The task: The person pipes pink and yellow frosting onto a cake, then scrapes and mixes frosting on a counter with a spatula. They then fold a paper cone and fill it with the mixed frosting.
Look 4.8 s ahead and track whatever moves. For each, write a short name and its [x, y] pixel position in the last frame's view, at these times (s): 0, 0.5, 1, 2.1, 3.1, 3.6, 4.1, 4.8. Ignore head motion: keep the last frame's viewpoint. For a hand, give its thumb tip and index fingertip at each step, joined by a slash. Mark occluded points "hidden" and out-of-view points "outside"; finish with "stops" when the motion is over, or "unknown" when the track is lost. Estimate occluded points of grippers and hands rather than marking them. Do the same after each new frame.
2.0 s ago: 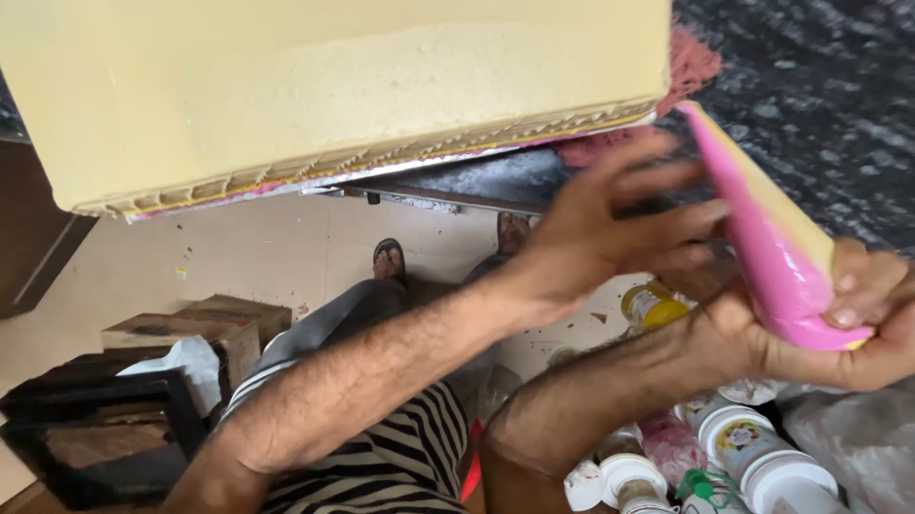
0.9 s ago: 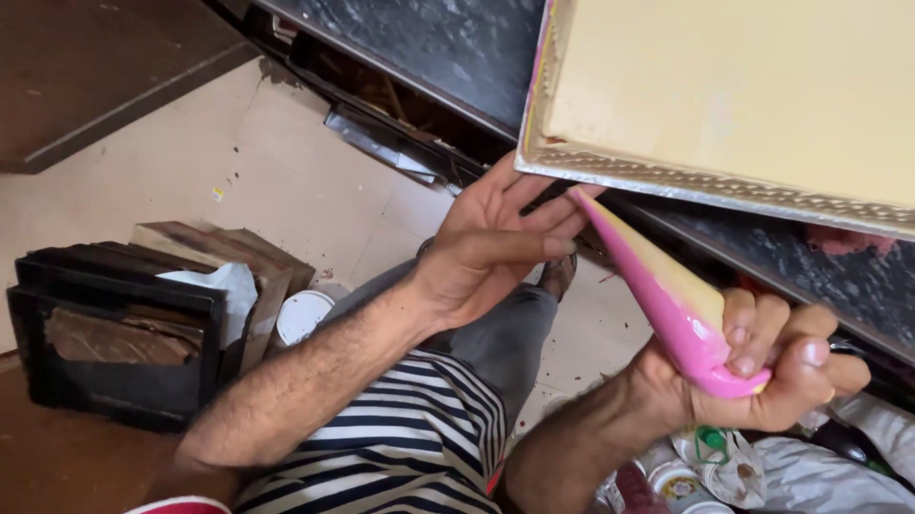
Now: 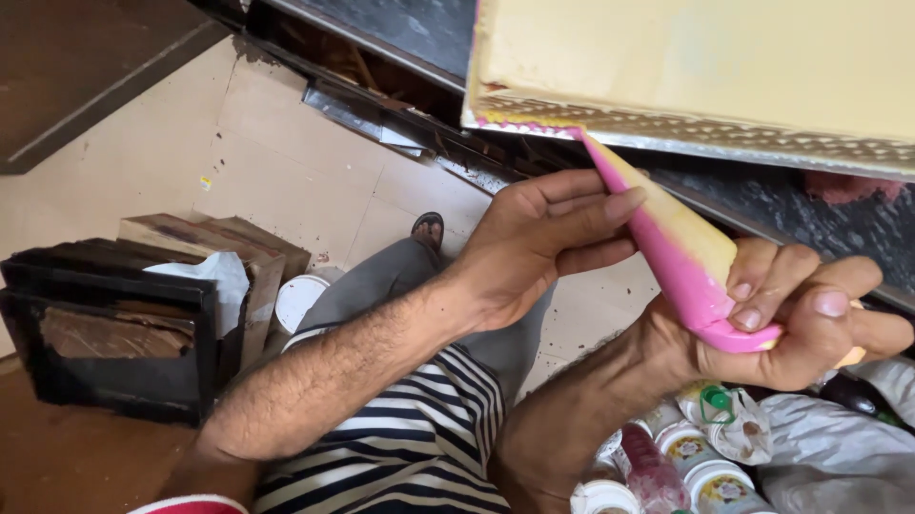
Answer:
square yellow frosted cake on a board: [701, 71] [701, 71] [701, 71] [724, 83] [681, 106] stops
pink and yellow piping bag: [675, 250] [767, 273] [838, 287] hidden [633, 266] [667, 265] [666, 270] [705, 281]
left hand: [615, 207]/[639, 191] [734, 225]/[754, 213] [838, 239]/[847, 230] [684, 293]/[703, 207] [560, 226]/[588, 223] [598, 222]/[622, 219] [601, 228]/[623, 225] [657, 236]/[677, 230]
right hand: [837, 300]/[867, 325] outside outside unknown

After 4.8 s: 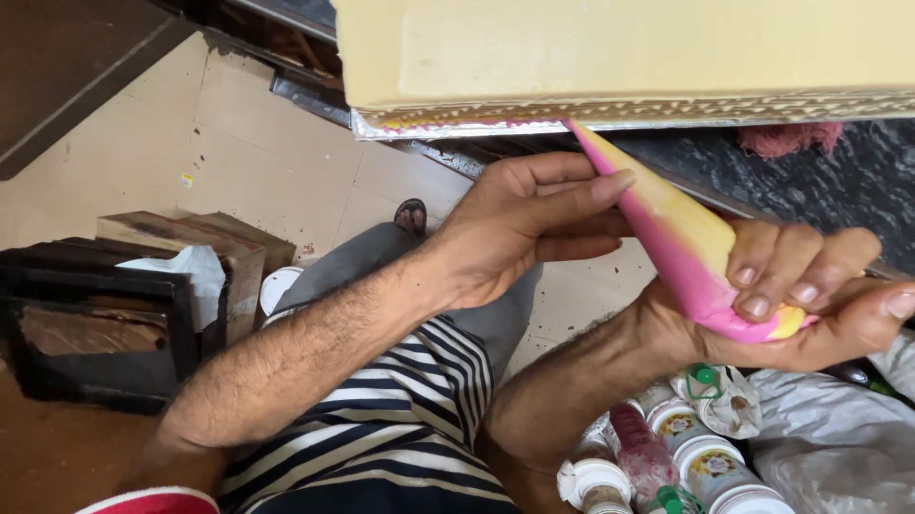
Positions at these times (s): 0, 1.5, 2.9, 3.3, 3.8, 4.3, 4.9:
square yellow frosted cake on a board: [622, 57] [609, 18] [581, 4] stops
pink and yellow piping bag: [672, 240] outside [566, 218] [584, 211] [665, 204] [747, 197] [877, 183]
left hand: [606, 186]/[633, 182] [760, 201]/[770, 78] [454, 182]/[494, 176] [485, 171]/[523, 169] [590, 156]/[621, 158] [705, 142]/[724, 147] [868, 119]/[876, 127]
right hand: [913, 322]/[818, 306] outside [800, 233]/[677, 262] [828, 231]/[715, 252] outside/[819, 255] outside/[905, 252] outside

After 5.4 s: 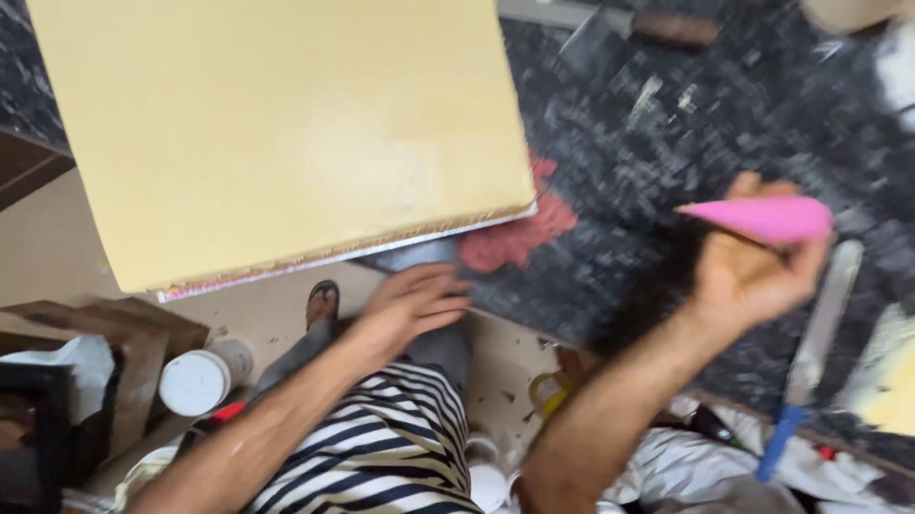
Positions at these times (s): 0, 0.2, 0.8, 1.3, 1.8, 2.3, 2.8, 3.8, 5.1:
square yellow frosted cake on a board: [293, 128] [321, 72] [377, 111] [432, 106] [311, 40] stops
pink and yellow piping bag: [765, 218] [676, 141] [671, 85] stops
pinkish-red rag: [518, 231] [518, 231] [476, 281] [476, 285] [446, 433] [600, 513] outside [515, 241] [495, 228]
blue-handled metal spatula: [812, 350] [812, 350] [812, 350] [812, 350] [812, 350] [812, 350] [812, 350] [815, 368] outside
left hand: [442, 279]/[457, 270] [355, 268]/[378, 259] [282, 206]/[322, 183] [283, 190]/[328, 176] [458, 364]/[495, 379] [643, 479]/[637, 458] outside/[715, 501] [550, 258]/[509, 206] [513, 228]/[504, 210]
right hand: [815, 232]/[806, 222] [702, 83]/[711, 66] [482, 256]/[484, 236] [477, 252]/[487, 234] [483, 415]/[503, 368] [626, 496]/[652, 443] outside [762, 434]/[828, 428] outside

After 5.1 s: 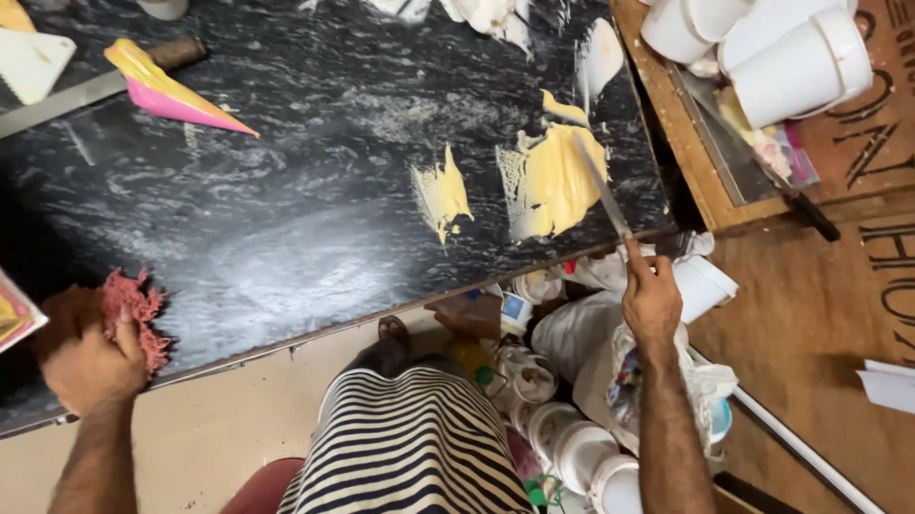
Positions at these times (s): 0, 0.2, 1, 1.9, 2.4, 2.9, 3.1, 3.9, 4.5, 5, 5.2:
blue-handled metal spatula: [606, 197] [594, 215] [511, 222] [490, 240] [500, 221] [513, 222] [504, 223] [441, 246] [458, 224] [508, 259] [506, 241]
left hand: [129, 314]/[105, 307] [133, 309]/[108, 301] [123, 313]/[95, 305] [116, 313]/[83, 297] [118, 339]/[93, 329] [115, 339]/[89, 321] [116, 339]/[95, 325] [106, 321]/[74, 298] [96, 322]/[71, 300] [99, 319]/[71, 293] [86, 325]/[50, 296]
right hand: [633, 264]/[632, 233] [617, 268]/[614, 242] [540, 285]/[535, 258] [520, 285]/[516, 254] [543, 263]/[536, 225] [547, 254]/[540, 229] [543, 268]/[539, 235] [485, 303]/[471, 268] [478, 296]/[463, 258] [530, 334]/[533, 280] [532, 316]/[533, 283]

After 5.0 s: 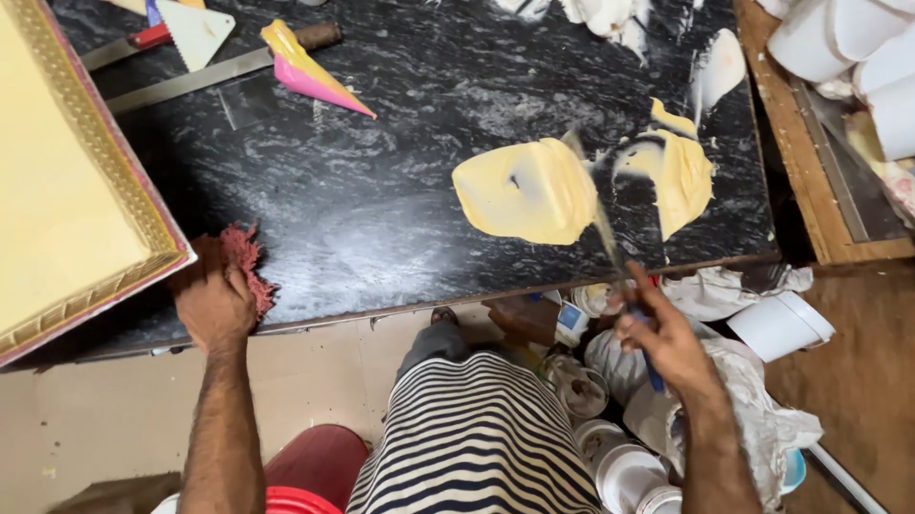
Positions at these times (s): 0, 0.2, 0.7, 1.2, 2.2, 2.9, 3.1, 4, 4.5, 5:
blue-handled metal spatula: [609, 243] [607, 225] [560, 222] [452, 233] [519, 179] [544, 193] [547, 187] [700, 192] [674, 205] [525, 212]
left hand: [234, 262]/[215, 237] [224, 266]/[201, 238] [219, 262]/[208, 242] [220, 266]/[213, 254] [228, 259]/[214, 243] [225, 254]/[216, 244] [221, 260]/[214, 251] [219, 259]/[212, 251] [223, 265]/[215, 254] [215, 263]/[207, 249]
right hand: [616, 322]/[624, 269] [618, 305]/[621, 273] [570, 306]/[578, 270] [497, 311]/[494, 278] [549, 270]/[559, 237] [558, 285]/[556, 246] [572, 273]/[573, 238] [684, 273]/[680, 267] [669, 282]/[673, 264] [563, 296]/[561, 269]

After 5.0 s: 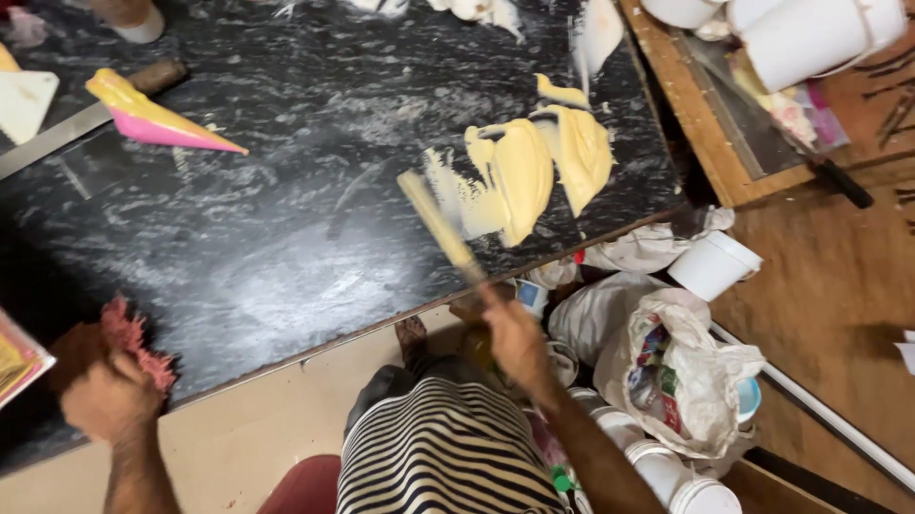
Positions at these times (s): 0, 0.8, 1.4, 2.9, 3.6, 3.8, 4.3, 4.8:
blue-handled metal spatula: [446, 236] [581, 209] [442, 250] [414, 230] [433, 268] [572, 180] [529, 207] [545, 191]
left hand: [111, 349]/[101, 334] [125, 348]/[117, 338] [119, 348]/[111, 336] [124, 338]/[111, 322] [126, 335]/[112, 322] [120, 340]/[112, 335] [134, 332]/[118, 324] [137, 326]/[110, 315]
right hand: [497, 315]/[491, 288] [601, 255]/[588, 265] [505, 302]/[500, 277] [483, 298]/[479, 288] [509, 328]/[498, 322] [576, 269]/[575, 243] [547, 279]/[547, 248] [556, 263]/[566, 235]

